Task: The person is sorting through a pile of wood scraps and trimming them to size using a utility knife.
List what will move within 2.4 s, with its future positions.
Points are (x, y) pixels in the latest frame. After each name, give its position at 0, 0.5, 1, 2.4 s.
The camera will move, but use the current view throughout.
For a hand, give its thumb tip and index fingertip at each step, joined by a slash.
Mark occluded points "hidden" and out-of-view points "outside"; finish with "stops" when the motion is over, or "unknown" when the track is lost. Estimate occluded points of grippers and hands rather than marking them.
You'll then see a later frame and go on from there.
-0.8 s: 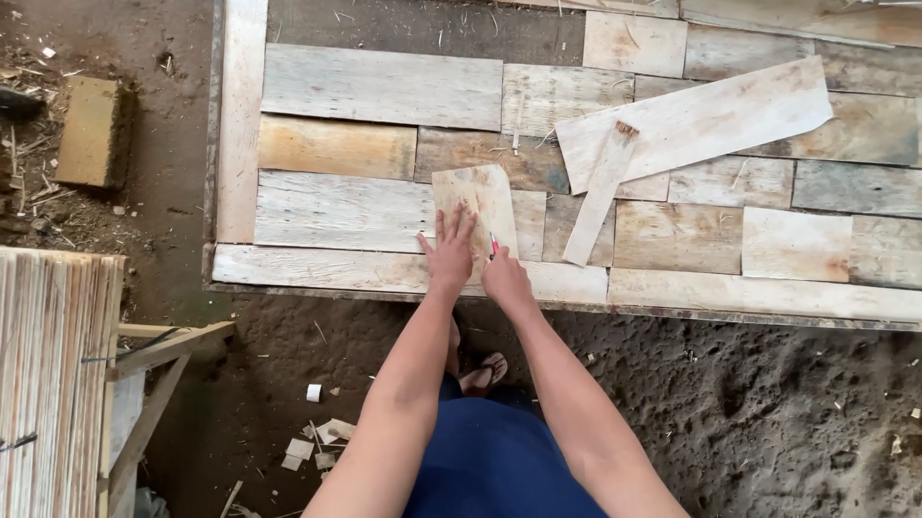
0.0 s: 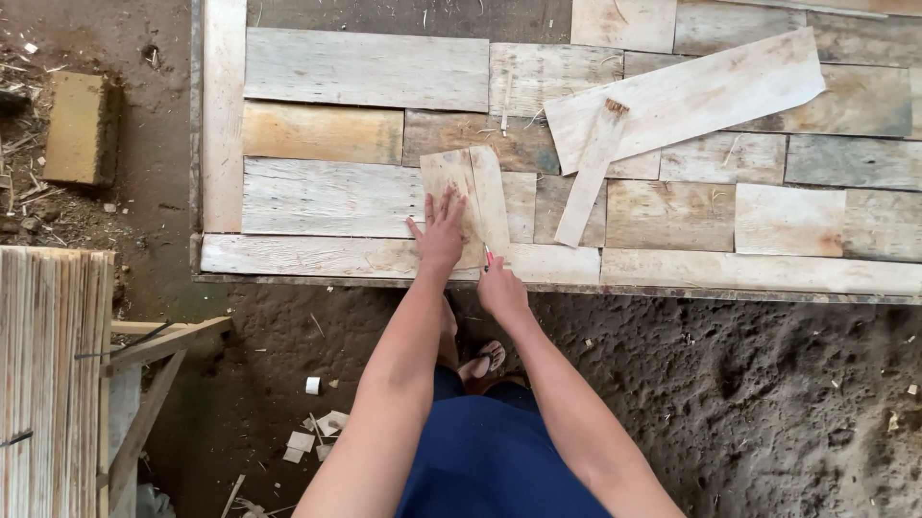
red utility knife: (490, 258) (494, 276) (528, 258) (564, 214)
short wide tan wood veneer piece: (452, 206) (452, 206) (458, 206) (464, 180)
left hand: (465, 239)/(462, 198) (467, 237)/(463, 196) (464, 233)/(454, 202) (449, 197)/(431, 188)
right hand: (485, 271)/(498, 270) (486, 286)/(498, 288) (507, 276)/(520, 281) (550, 202)/(547, 211)

